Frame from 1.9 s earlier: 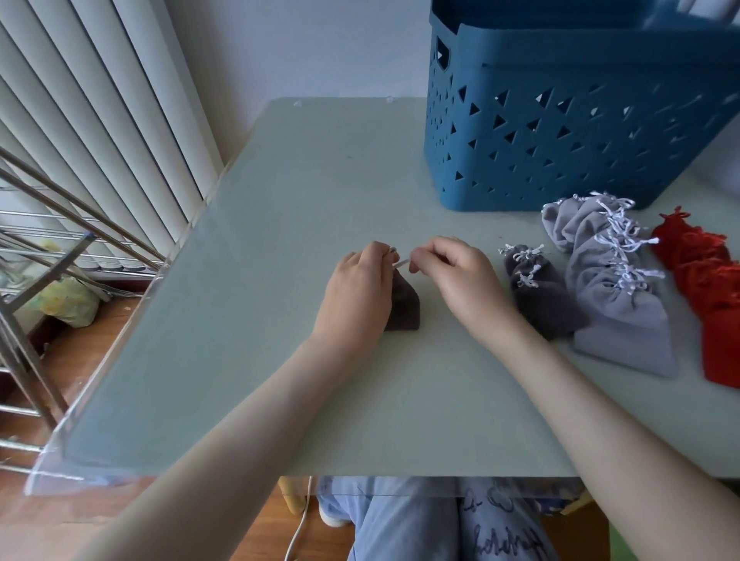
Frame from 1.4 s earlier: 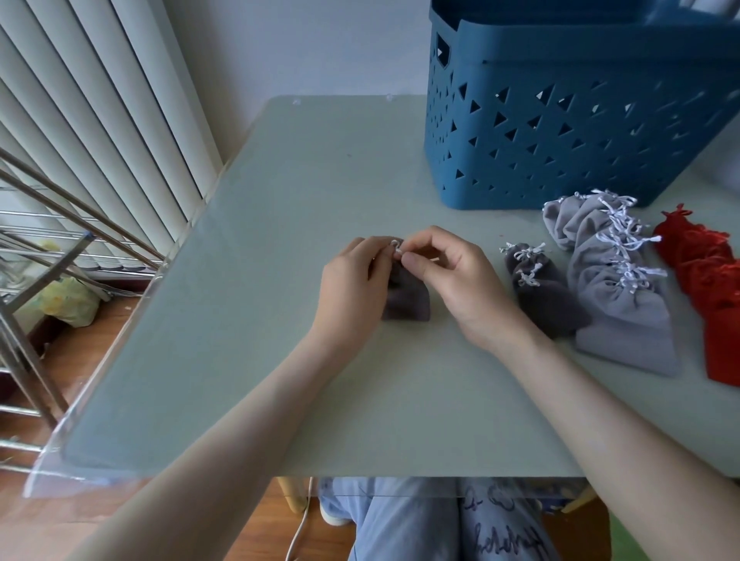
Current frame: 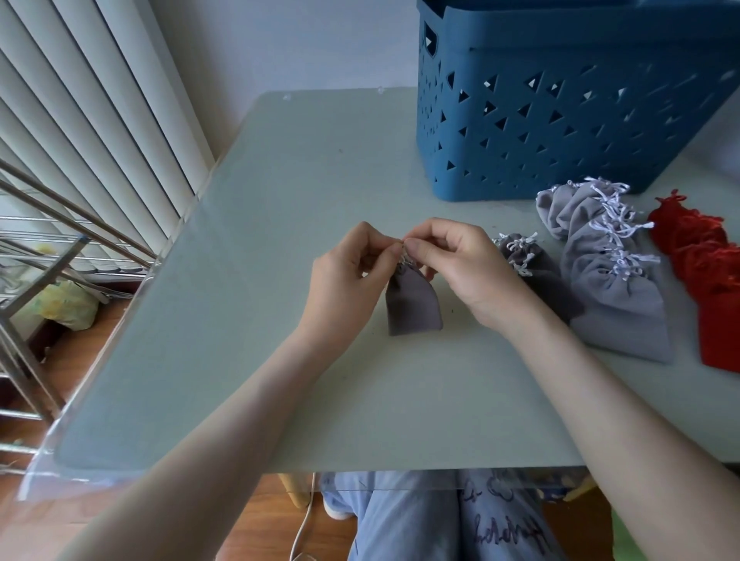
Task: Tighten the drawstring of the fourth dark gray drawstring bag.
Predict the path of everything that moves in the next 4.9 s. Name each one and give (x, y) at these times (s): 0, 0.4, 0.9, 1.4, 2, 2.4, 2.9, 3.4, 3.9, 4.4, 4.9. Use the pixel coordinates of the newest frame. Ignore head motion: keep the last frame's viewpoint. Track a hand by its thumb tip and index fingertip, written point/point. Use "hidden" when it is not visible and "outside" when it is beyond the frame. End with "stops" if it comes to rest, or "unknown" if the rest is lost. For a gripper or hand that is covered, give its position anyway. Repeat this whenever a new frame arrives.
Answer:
dark gray drawstring bag: (412, 301) (410, 303) (412, 304) (404, 304) (397, 300) (397, 299) (411, 301) (401, 304) (399, 312) (400, 312) (403, 302)
left hand: (394, 248)/(396, 257) (393, 254)/(393, 264) (392, 253)/(397, 258) (385, 252)/(387, 252) (384, 246)/(388, 254) (392, 243)/(401, 248) (392, 235)/(402, 240) (398, 255)/(404, 259) (396, 259)/(396, 273) (395, 269)/(388, 269) (392, 254)/(390, 257)
right hand: (403, 243)/(399, 248) (403, 241)/(400, 252) (405, 242)/(399, 245) (394, 254)/(392, 259) (394, 254)/(386, 258) (397, 252)/(387, 264) (415, 252)/(403, 264) (405, 263)/(396, 265) (403, 264)/(397, 273) (402, 271)/(402, 270) (400, 256)/(398, 261)

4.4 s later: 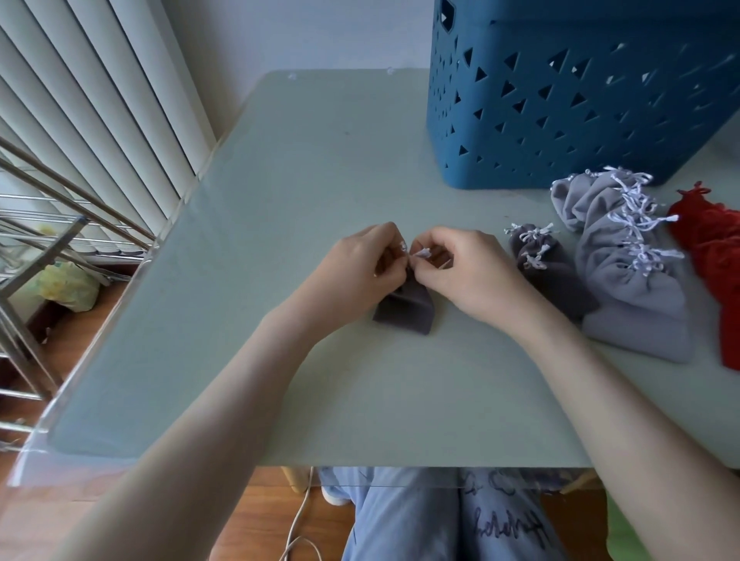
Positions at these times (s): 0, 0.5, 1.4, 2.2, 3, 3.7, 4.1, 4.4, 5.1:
dark gray drawstring bag: (407, 303) (411, 293) (409, 301) (409, 283) (421, 271) (420, 286) stops
left hand: (403, 258)/(396, 257) (400, 242)/(398, 245) (389, 265)/(389, 261) (390, 235)/(393, 240) (393, 234)/(398, 240) (392, 239)/(384, 252) (394, 239)/(389, 248) (388, 238)/(382, 247) (396, 242)/(388, 250)
right hand: (410, 260)/(410, 259) (409, 245)/(407, 250) (399, 256)/(398, 258) (411, 232)/(408, 234) (420, 236)/(404, 234) (417, 237)/(405, 236) (414, 237)/(406, 239) (412, 237)/(403, 238) (411, 240)/(411, 241)

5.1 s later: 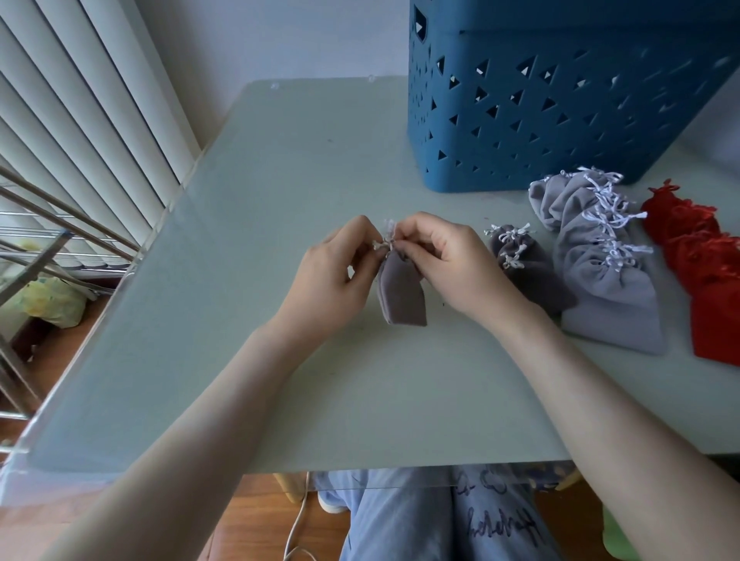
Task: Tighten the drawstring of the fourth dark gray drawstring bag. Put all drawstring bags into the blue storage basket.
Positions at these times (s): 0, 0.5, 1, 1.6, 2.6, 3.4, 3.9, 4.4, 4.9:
dark gray drawstring bag: (400, 288) (392, 293) (389, 280) (392, 281) (395, 283) (463, 286) (440, 245) (427, 144) outside
bunch of dark gray drawstring bags: (530, 271) (530, 271) (530, 271) (530, 271) (530, 271) (548, 282) (503, 232) (534, 4) outside
left hand: (376, 247)/(369, 255) (375, 249)/(365, 257) (370, 228)/(364, 230) (370, 239)/(364, 239) (375, 238)/(375, 244) (487, 265)/(461, 265) (457, 219)/(448, 221) (445, 114)/(444, 136) outside
right hand: (391, 244)/(390, 245) (392, 247)/(395, 248) (389, 233)/(387, 240) (390, 236)/(387, 242) (395, 228)/(391, 231) (512, 275)/(516, 208) (479, 258)/(476, 210) (493, 122)/(487, 53) outside

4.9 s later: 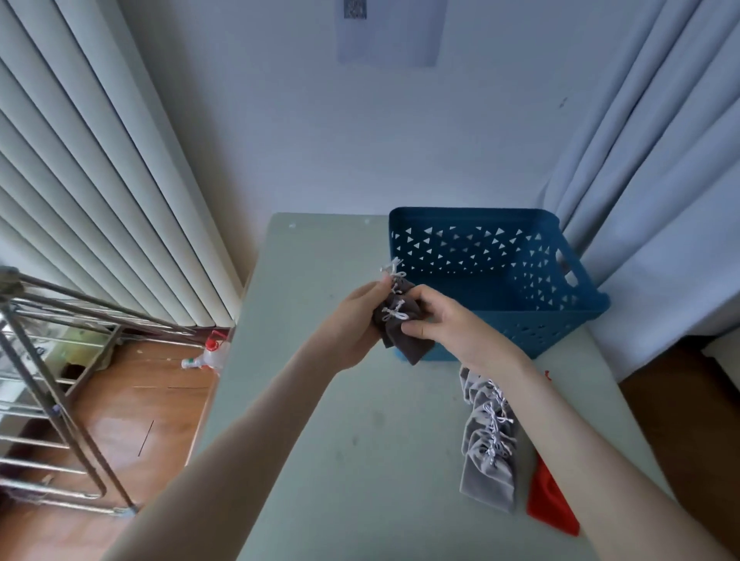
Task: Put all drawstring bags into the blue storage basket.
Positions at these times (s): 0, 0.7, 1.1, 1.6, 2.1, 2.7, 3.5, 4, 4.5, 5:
dark gray drawstring bag: (386, 307) (395, 250) (397, 243) hidden hidden hidden hidden hidden hidden hidden
bunch of dark gray drawstring bags: (406, 323) (410, 251) (417, 243) (427, 236) (410, 296) (407, 291) stops
bunch of light gray drawstring bags: (489, 459) (489, 459) (489, 459) (489, 459) (489, 459) (489, 459) (489, 459) (488, 457) (477, 450) (459, 430)
left hand: (387, 275)/(412, 295) (402, 235)/(411, 245) (395, 231)/(406, 235) (416, 233)/(417, 252) (397, 229)/(405, 248) (394, 230)/(403, 246) (443, 294)/(446, 281) (472, 463)/(464, 420) (473, 464)/(456, 426) (450, 449)/(445, 413)
right hand: (396, 328)/(393, 310) (407, 259)/(405, 241) (429, 246)/(429, 229) (427, 237)/(419, 230) (410, 295)/(411, 292) (411, 298)/(420, 286) (479, 271)/(471, 264) (506, 483)/(515, 426) (476, 459)/(485, 432) (461, 450)/(459, 407)

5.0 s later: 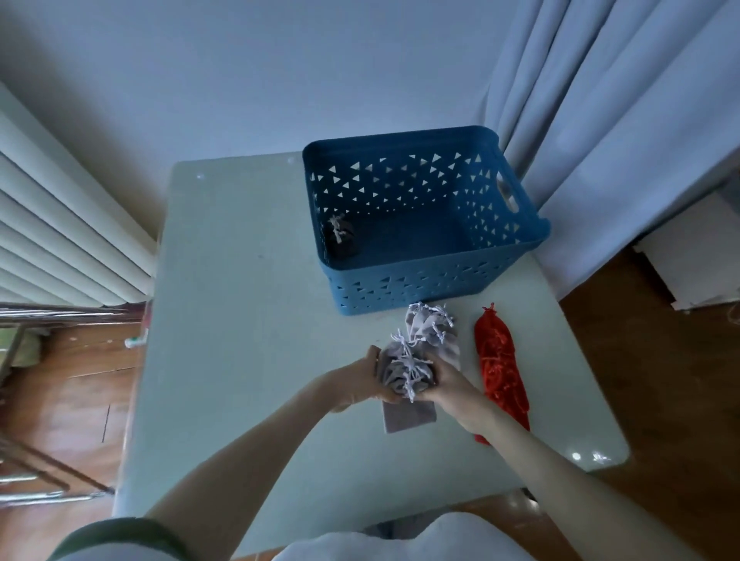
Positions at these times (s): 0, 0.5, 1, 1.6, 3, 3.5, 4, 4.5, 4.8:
bunch of light gray drawstring bags: (407, 379) (372, 339) (383, 196) (382, 243) (377, 230) stops
bunch of light gray drawstring bags: (432, 330) (432, 330) (432, 330) (432, 330) (432, 330) (425, 329) (430, 321) (436, 221) (404, 202)
light gray drawstring bag: hidden hidden (356, 373) (356, 373) (365, 369) (415, 363) (431, 346) hidden hidden
left hand: (397, 405)/(391, 367) (361, 364)/(364, 351) (328, 194)/(335, 191) (372, 240)/(377, 240) (346, 360)/(347, 361) (401, 348)/(397, 347) (440, 333)/(417, 317) (442, 232)/(415, 220) (390, 221)/(387, 219)
right hand: (409, 401)/(403, 360) (369, 358)/(359, 332) (387, 209)/(375, 190) (391, 233)/(395, 239) (436, 350)/(469, 319) (430, 341)/(432, 313) (430, 327)/(416, 308) (438, 238)/(425, 203) (420, 214)/(403, 203)

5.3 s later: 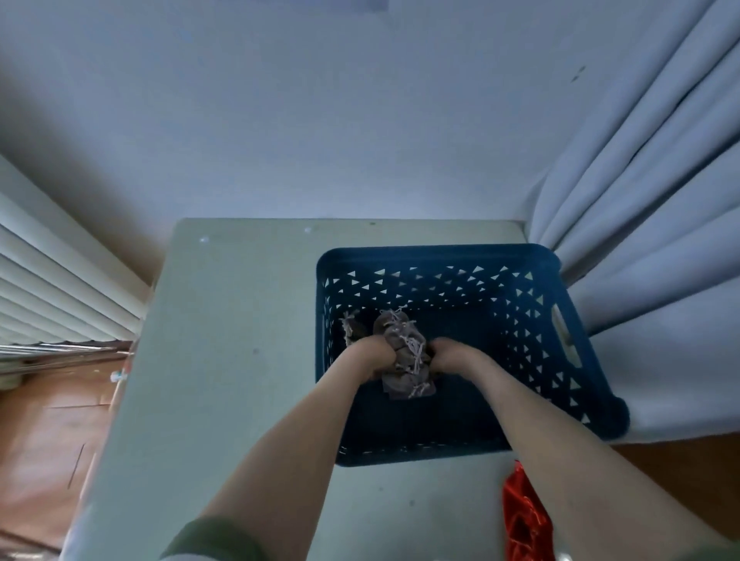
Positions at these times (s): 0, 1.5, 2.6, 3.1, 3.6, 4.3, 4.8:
bunch of light gray drawstring bags: (407, 363) (422, 376) stops
bunch of red drawstring bags: (526, 520) (482, 499) (477, 474) (483, 480) (482, 450) (493, 318) (436, 336)
left hand: (385, 363)/(390, 372) outside (513, 540)/(500, 504) (523, 499)/(525, 524) (518, 474)/(521, 477) (465, 356)/(474, 347) (419, 343)/(436, 329)
right hand: (420, 370)/(419, 369) outside outside/(565, 547) (551, 555)/(559, 524) (534, 497)/(541, 461) (562, 394)/(560, 357) (454, 353)/(448, 328)

